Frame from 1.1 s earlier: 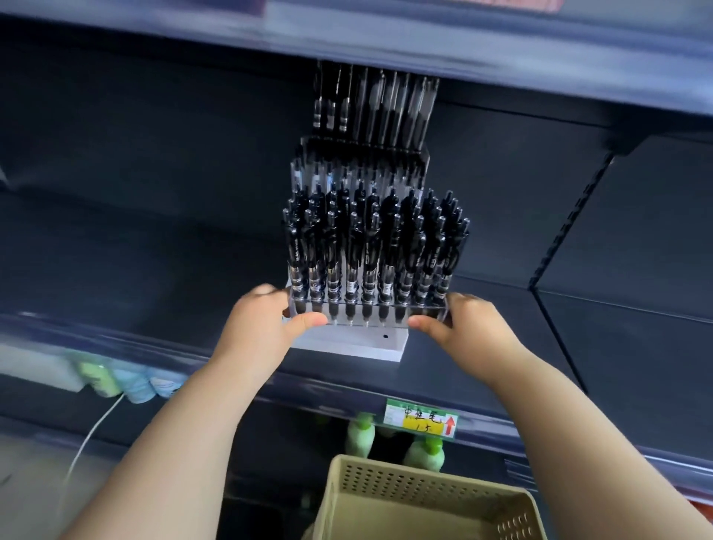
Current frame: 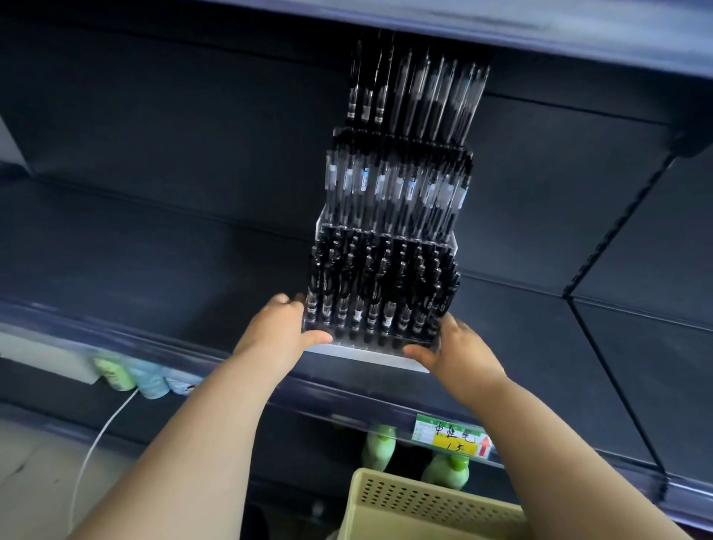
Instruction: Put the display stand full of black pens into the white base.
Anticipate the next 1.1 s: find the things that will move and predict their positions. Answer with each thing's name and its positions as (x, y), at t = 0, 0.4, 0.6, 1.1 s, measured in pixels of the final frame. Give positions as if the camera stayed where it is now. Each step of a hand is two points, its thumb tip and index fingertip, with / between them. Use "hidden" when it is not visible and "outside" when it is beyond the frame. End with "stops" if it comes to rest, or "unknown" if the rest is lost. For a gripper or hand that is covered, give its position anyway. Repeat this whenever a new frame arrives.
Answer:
clear display stand full of black pens: (379, 293) (380, 295) (398, 299) (461, 310)
white tiered base with rows of pens: (389, 223) (389, 224) (410, 230) (483, 242)
left hand: (332, 330)/(298, 309) (333, 329)/(312, 307) (347, 333)/(334, 310) (404, 340)/(385, 316)
right hand: (402, 341)/(430, 308) (412, 342)/(428, 313) (432, 346)/(447, 324) (495, 360)/(501, 343)

